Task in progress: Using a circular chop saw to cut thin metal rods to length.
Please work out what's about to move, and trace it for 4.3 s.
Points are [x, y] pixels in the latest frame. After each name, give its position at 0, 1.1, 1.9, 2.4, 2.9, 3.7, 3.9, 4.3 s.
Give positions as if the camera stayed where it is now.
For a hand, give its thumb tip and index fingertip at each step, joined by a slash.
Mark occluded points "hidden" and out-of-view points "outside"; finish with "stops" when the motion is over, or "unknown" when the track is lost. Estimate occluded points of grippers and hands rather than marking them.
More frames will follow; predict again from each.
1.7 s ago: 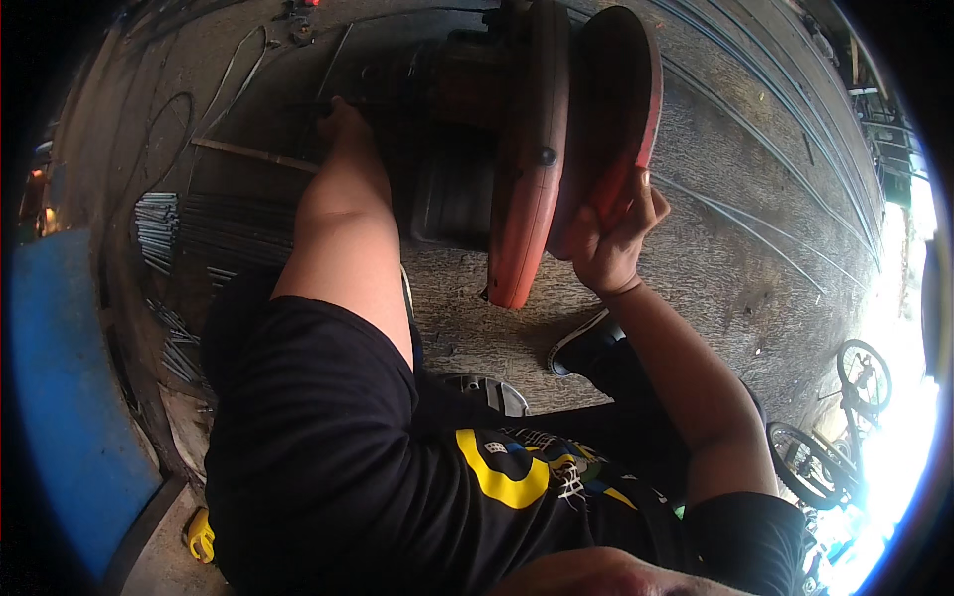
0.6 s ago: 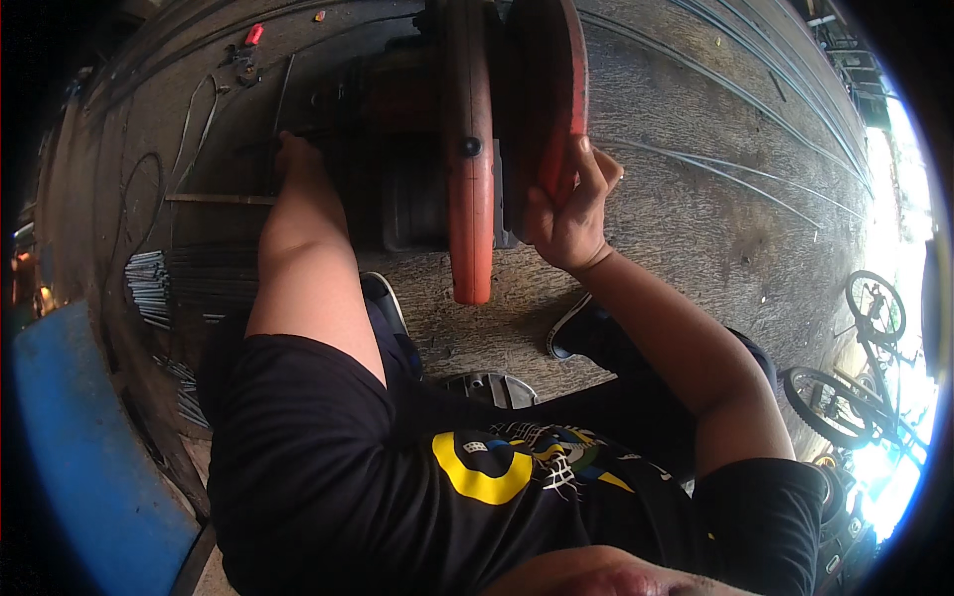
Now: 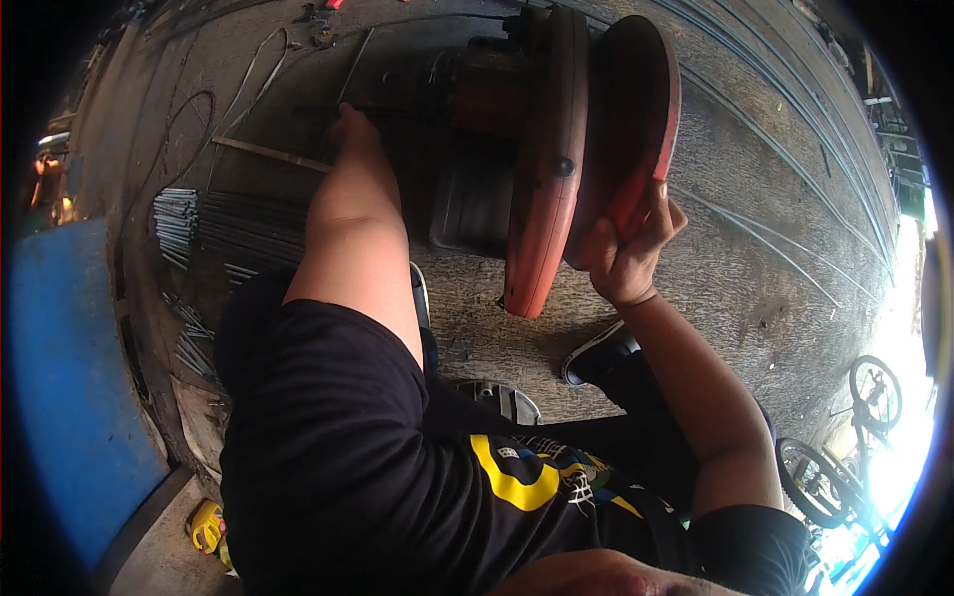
red circular chop saw: [558, 149] [557, 149] [559, 150] [559, 150] [553, 137] [588, 90] [588, 85] [593, 94]
left hand: [343, 104]/[350, 119] [362, 109]/[351, 112] [348, 104]/[344, 119] [339, 101]/[346, 120] [356, 122]/[339, 115] [358, 121]/[341, 113] [360, 120]/[344, 111] [367, 121]/[353, 113]
right hand: [603, 222]/[664, 184] [608, 221]/[667, 183] [604, 222]/[664, 184] [608, 220]/[666, 183] [600, 217]/[660, 173] [701, 78]/[729, 21] [708, 60]/[734, 10] [707, 72]/[728, 19]

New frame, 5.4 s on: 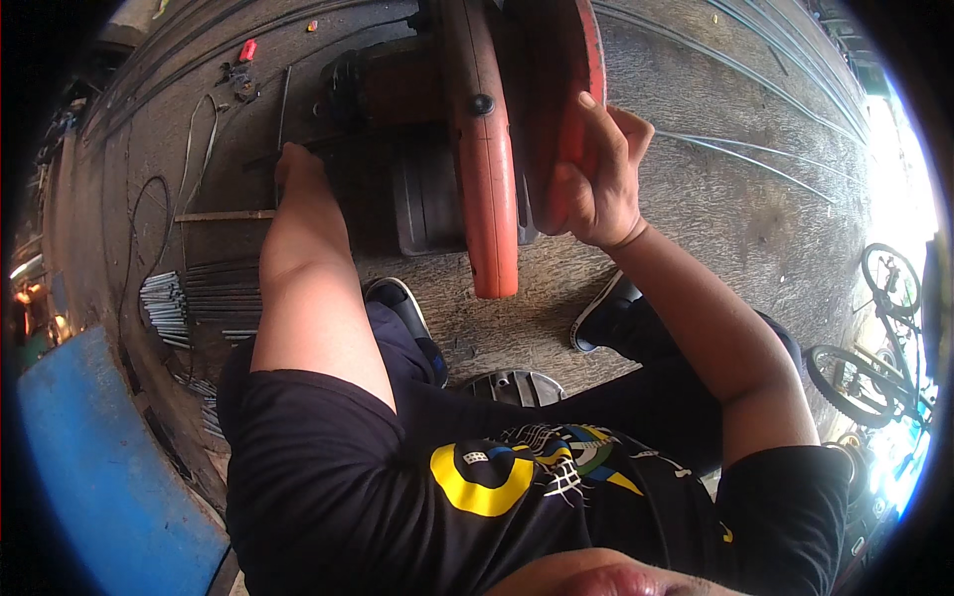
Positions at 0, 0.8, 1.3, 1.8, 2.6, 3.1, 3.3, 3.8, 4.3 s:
red circular chop saw: [483, 98] [476, 103] [479, 127] [476, 116] [480, 116] [479, 124] [481, 125] [492, 127] [509, 123]
right hand: [561, 167]/[579, 98] [555, 179]/[577, 112] [550, 192]/[572, 132] [553, 183]/[571, 120] [555, 185]/[574, 120] [552, 189]/[574, 129] [551, 191]/[573, 131] [554, 192]/[579, 133] [560, 196]/[591, 132]

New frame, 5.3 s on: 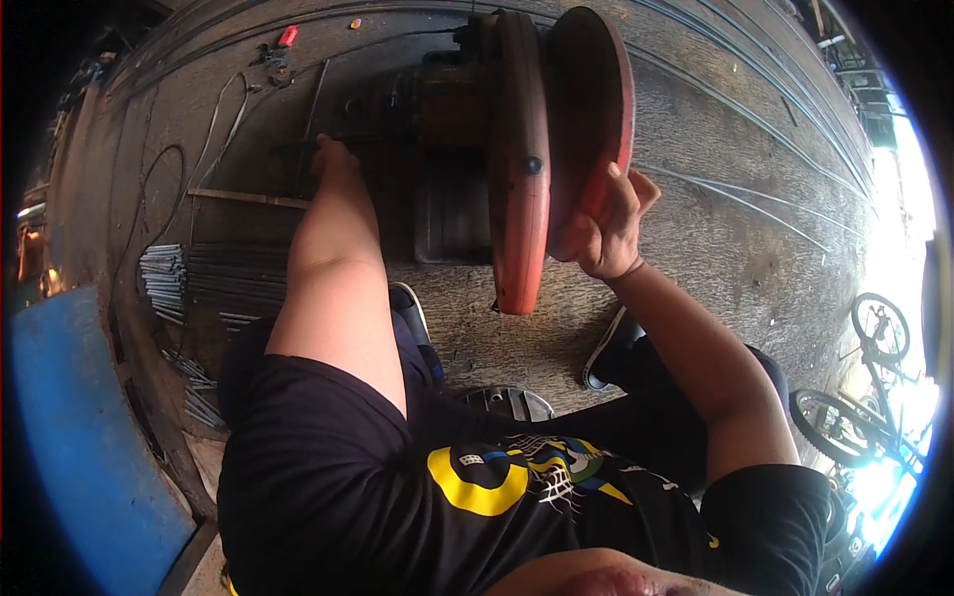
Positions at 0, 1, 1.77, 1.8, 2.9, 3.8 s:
flat steel ruler: [343, 140] [351, 143] [314, 192] [312, 194] [231, 223] hidden
left hand: [321, 136]/[337, 154] [374, 148]/[365, 158] [332, 186]/[326, 183] [327, 183]/[324, 179] [250, 215]/[252, 209] [294, 204]/[275, 212]
right hand: [579, 218]/[610, 164] [576, 214]/[604, 162] [589, 208]/[620, 159] [593, 203]/[622, 157] [337, 186]/[333, 202] [335, 209]/[345, 222]

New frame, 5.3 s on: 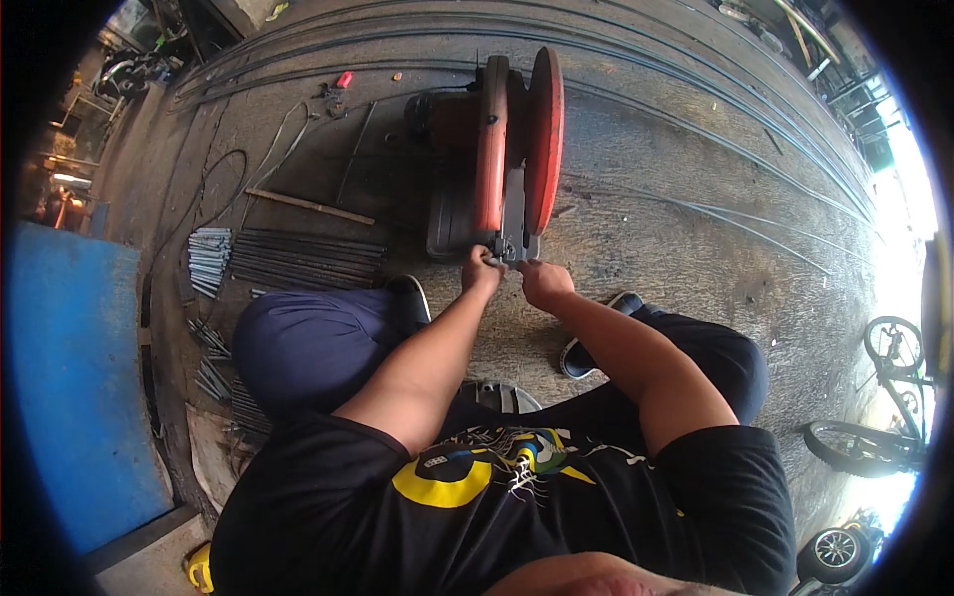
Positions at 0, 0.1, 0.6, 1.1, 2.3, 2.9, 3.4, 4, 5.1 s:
red circular chop saw: [498, 146] [498, 146] [498, 146] [498, 146] [498, 146] [498, 146] [498, 146] [498, 146] [509, 90]
left hand: [502, 262]/[491, 258] [516, 269]/[505, 264] [516, 281]/[519, 275] [475, 254]/[484, 261] [486, 267]/[494, 263] [485, 264]/[488, 263] [472, 256]/[483, 252] [473, 258]/[485, 262] [525, 58]/[524, 69]
right hand: [526, 277]/[523, 267] [530, 278]/[529, 265] [534, 287]/[530, 268] [517, 286]/[518, 272] [486, 277]/[499, 284] [495, 280]/[510, 280] [515, 276]/[519, 279] [517, 280]/[522, 278] [554, 71]/[557, 69]

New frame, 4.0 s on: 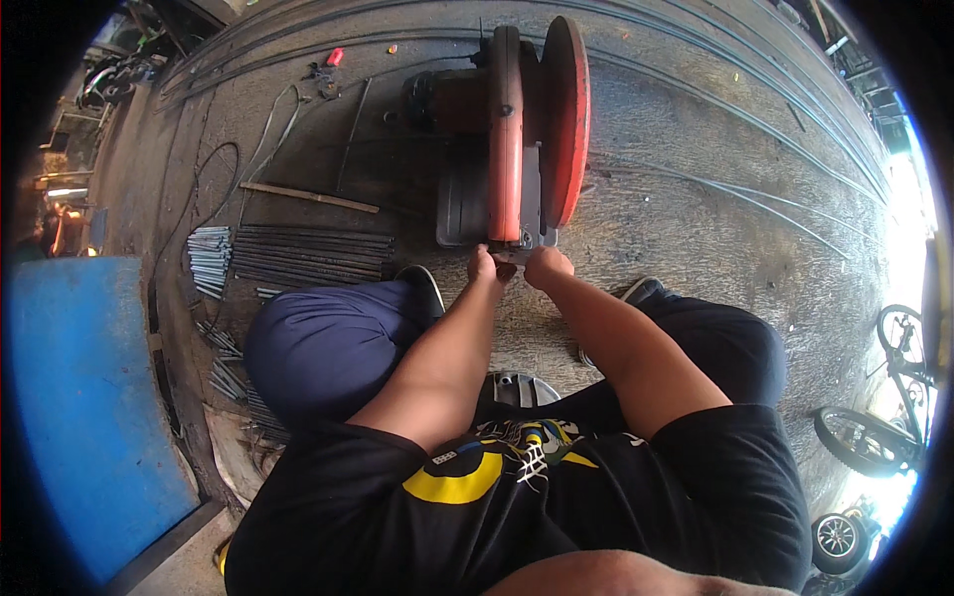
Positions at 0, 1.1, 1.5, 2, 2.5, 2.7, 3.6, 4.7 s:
red circular chop saw: [508, 128] [521, 66] [520, 23] [522, 78] [518, 118] stops
left hand: [486, 242]/[499, 246] [541, 32]/[539, 44] outside [541, 59]/[480, 6] [527, 173]/[491, 109] [525, 179]/[490, 112] [527, 182]/[490, 123] [527, 187]/[494, 129]
right hand: [534, 267]/[539, 263] [574, 44]/[576, 42] outside [567, 22]/[596, 25] [561, 121]/[585, 104] [561, 127]/[584, 112] [558, 132]/[577, 126] [559, 137]/[577, 129]

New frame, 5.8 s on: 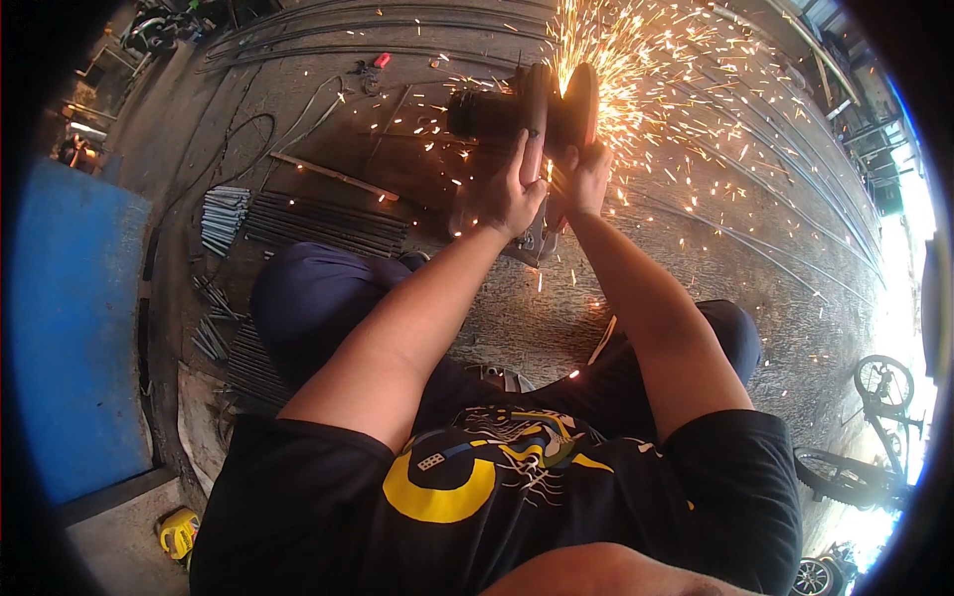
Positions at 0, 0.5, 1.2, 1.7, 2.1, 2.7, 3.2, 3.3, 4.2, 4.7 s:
left hand: [544, 182]/[522, 130] [543, 189]/[522, 136] [541, 186]/[522, 134] [537, 195]/[517, 145] [534, 197]/[515, 149] [551, 158]/[518, 106] [551, 154]/[514, 105] [548, 170]/[511, 123] unknown
right hand: [570, 149]/[587, 143] [569, 152]/[587, 150] [569, 155]/[590, 144] [565, 164]/[586, 150] [563, 165]/[588, 151] [576, 129]/[594, 126] [577, 126]/[597, 121] [574, 141]/[594, 131] [567, 169]/[589, 154] [566, 169]/[589, 154]

